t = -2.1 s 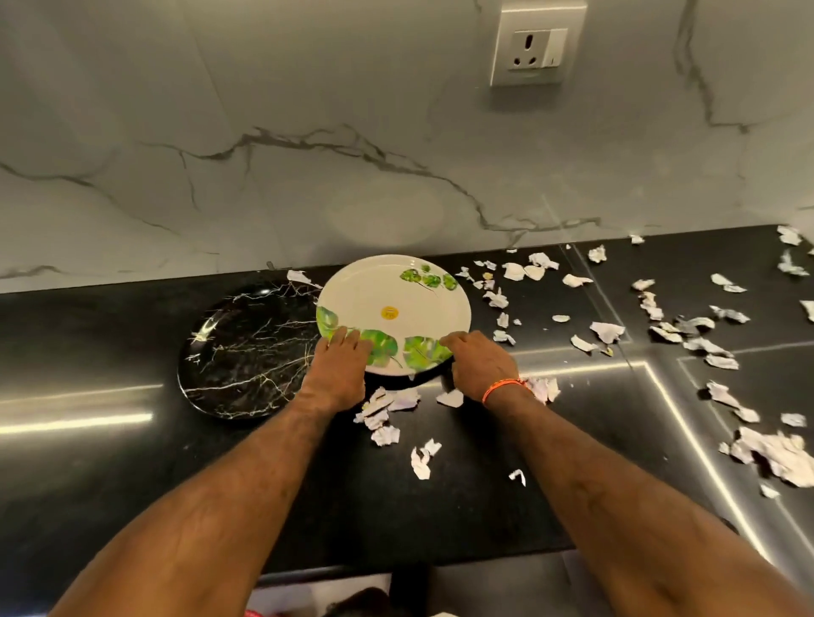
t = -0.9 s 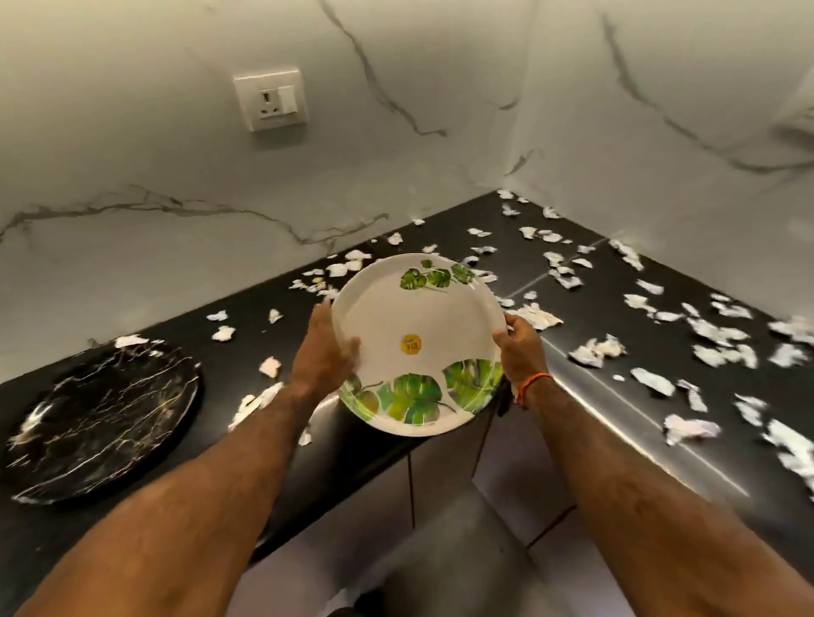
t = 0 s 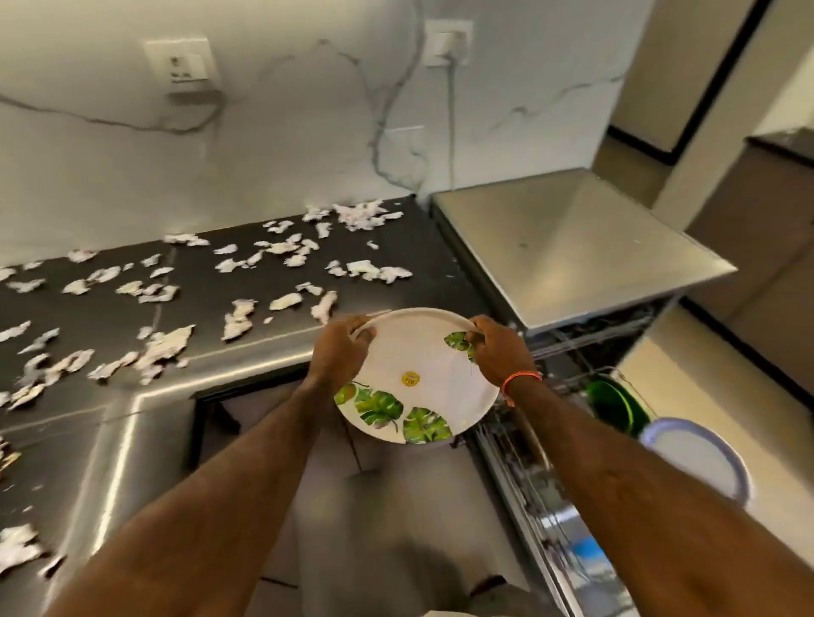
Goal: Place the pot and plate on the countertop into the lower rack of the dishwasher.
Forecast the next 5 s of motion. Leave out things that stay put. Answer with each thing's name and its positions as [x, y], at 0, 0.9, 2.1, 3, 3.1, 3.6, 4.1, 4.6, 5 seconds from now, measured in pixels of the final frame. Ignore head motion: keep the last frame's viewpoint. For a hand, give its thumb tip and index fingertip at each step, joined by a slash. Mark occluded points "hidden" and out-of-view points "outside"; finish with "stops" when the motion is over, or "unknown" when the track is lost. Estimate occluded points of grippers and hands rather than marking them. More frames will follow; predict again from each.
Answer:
white plate with green leaf pattern: [416, 375] [682, 436] [697, 454] [693, 446] stops
left hand: [371, 330]/[380, 324] [663, 389]/[691, 388] [680, 421]/[690, 417] [649, 419]/[642, 418] [626, 416]/[617, 412] [462, 445]/[458, 445] [251, 540]/[204, 518] outside outside
right hand: [474, 335]/[469, 333] [756, 484]/[746, 468] [735, 483]/[737, 479] [686, 438]/[677, 428] [672, 429]/[658, 419] [518, 412]/[497, 407] [325, 479]/[289, 459] [126, 569]/[90, 576] outside

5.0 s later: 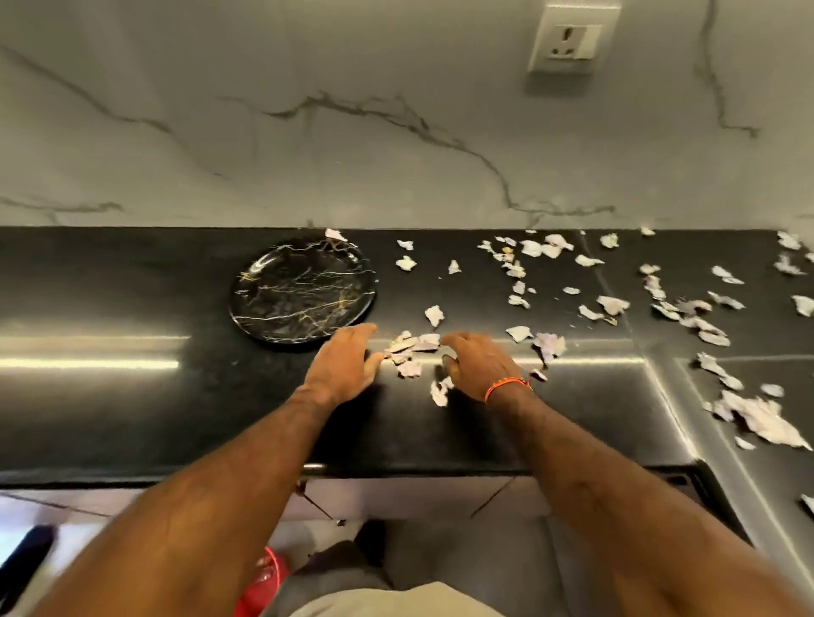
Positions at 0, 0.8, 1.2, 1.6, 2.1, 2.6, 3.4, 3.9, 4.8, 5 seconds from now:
black marble-pattern plate: [304, 291] [312, 291] [366, 290] [469, 333] [643, 466] outside outside outside outside outside
left hand: [379, 357]/[370, 327] [266, 291]/[247, 274] [301, 270]/[305, 270] [409, 280]/[412, 280] [620, 366]/[624, 372] [813, 576]/outside unknown
right hand: [448, 359]/[442, 342] [357, 304]/[377, 277] [421, 309]/[446, 272] [543, 359]/[570, 334] [778, 544]/outside outside unknown

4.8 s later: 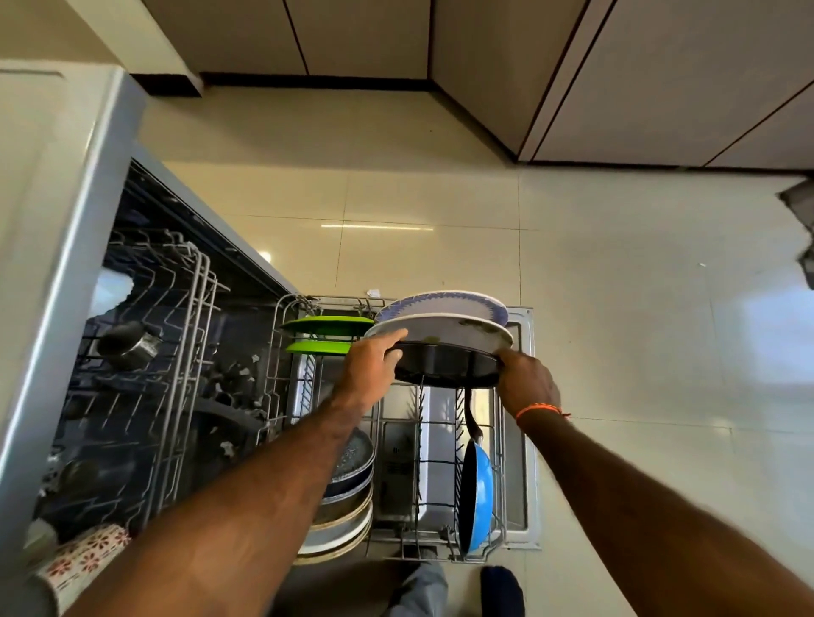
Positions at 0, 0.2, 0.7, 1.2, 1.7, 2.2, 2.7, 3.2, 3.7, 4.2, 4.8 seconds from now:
black marble-pattern plate: [444, 363] [442, 363] [429, 365] stops
lower wire dishwasher rack: [392, 430] [392, 430] [392, 430] [392, 430] [392, 430] [392, 430] [392, 430] [392, 430] [386, 415] [358, 414] [263, 405]
left hand: [397, 354]/[401, 332] [396, 361]/[397, 329] [389, 412]/[375, 370] outside/[335, 553] outside outside outside outside [519, 448]/[480, 445] [475, 454]/[451, 435] [387, 434]/[353, 431]
right hand: [499, 369]/[494, 365] [496, 371]/[493, 364] [485, 402]/[481, 379] [500, 522]/[475, 473] outside outside outside/[758, 548] [729, 424]/[659, 425] [514, 408]/[490, 413] [495, 404]/[472, 406] [371, 401]/[359, 399]

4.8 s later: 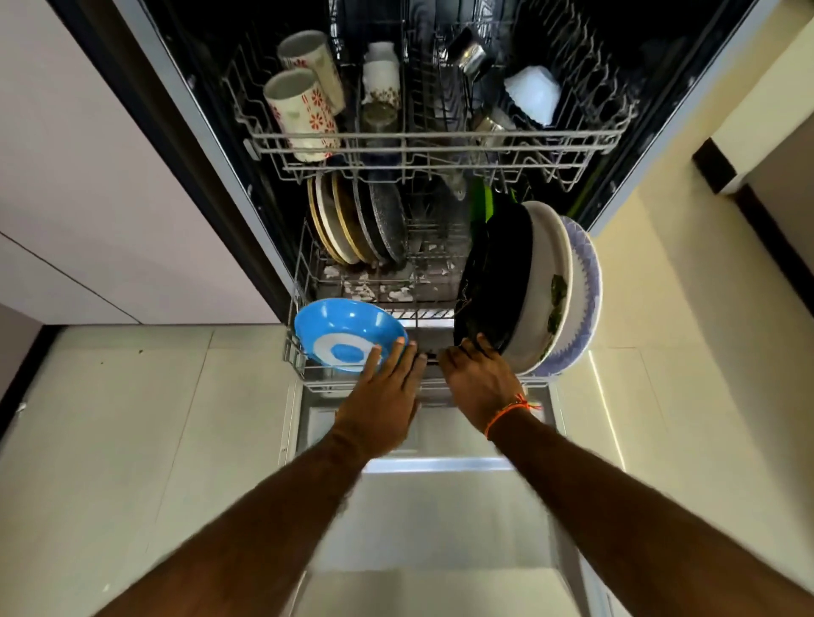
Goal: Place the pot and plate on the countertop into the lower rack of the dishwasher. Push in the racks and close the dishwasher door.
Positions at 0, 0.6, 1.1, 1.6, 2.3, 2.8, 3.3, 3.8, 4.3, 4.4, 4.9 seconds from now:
lower wire dishwasher rack: [422, 282] [423, 229] [422, 233] [422, 233] [422, 233] [422, 233] [422, 233] hidden hidden hidden hidden
stainless steel dishwasher door: [430, 477] [430, 477] [430, 477] [430, 477] [427, 446] [433, 458] [446, 377] [445, 204] [447, 195] [448, 194] [439, 207]
left hand: [417, 398]/[416, 357] [422, 335]/[414, 262] [420, 352]/[406, 290] [424, 555]/[401, 480] outside/[418, 613] outside [446, 524]/[461, 308] [495, 19]/outside outside outside outside
right hand: [457, 372]/[453, 362] [453, 293]/[448, 267] [471, 331]/[454, 288] [515, 560]/[510, 502] outside outside [603, 385]/[705, 290] outside outside outside outside

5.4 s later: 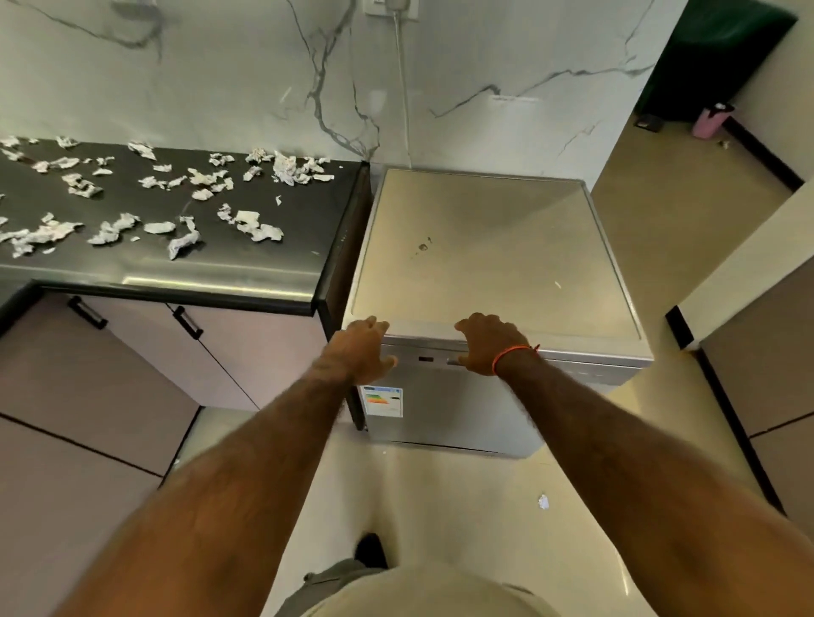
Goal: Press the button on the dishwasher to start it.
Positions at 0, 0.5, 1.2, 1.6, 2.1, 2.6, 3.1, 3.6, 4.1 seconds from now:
left hand: [396, 357]/[385, 319] [384, 282]/[359, 240] [385, 114]/[368, 69] [391, 70]/[381, 52] [383, 140]/[379, 106] [384, 231]/[371, 193] [374, 364]/[362, 318] [387, 422]/[381, 380] [395, 410]/[387, 373]
right hand: [456, 357]/[459, 324] [415, 294]/[425, 244] [414, 137]/[418, 91] [412, 94]/[418, 50] [412, 142]/[414, 106] [410, 220]/[407, 181] [402, 338]/[412, 302] [406, 432]/[410, 387] [416, 432]/[419, 390]

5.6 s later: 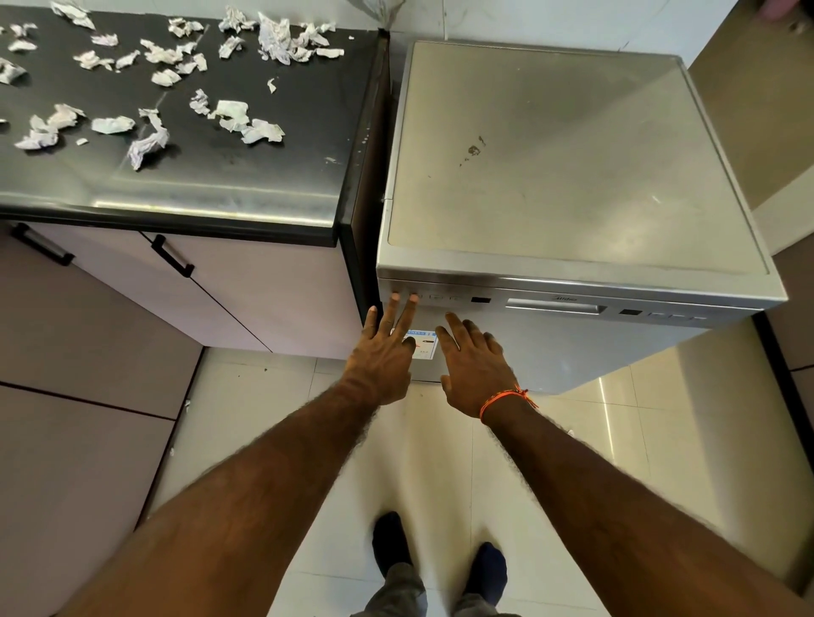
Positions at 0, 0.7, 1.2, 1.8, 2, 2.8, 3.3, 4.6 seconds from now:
left hand: [408, 375]/[414, 341] [403, 370]/[404, 347] [410, 370]/[407, 350] [406, 367]/[405, 343] [405, 370]/[404, 346] [456, 383]/[450, 321] [619, 410]/[614, 347] [630, 392]/[624, 338]
right hand: [442, 377]/[441, 325] [436, 373]/[428, 320] [435, 369]/[425, 317] [438, 372]/[427, 319] [438, 372]/[427, 318] [496, 383]/[497, 327] [659, 403]/[672, 343] [639, 403]/[659, 348]

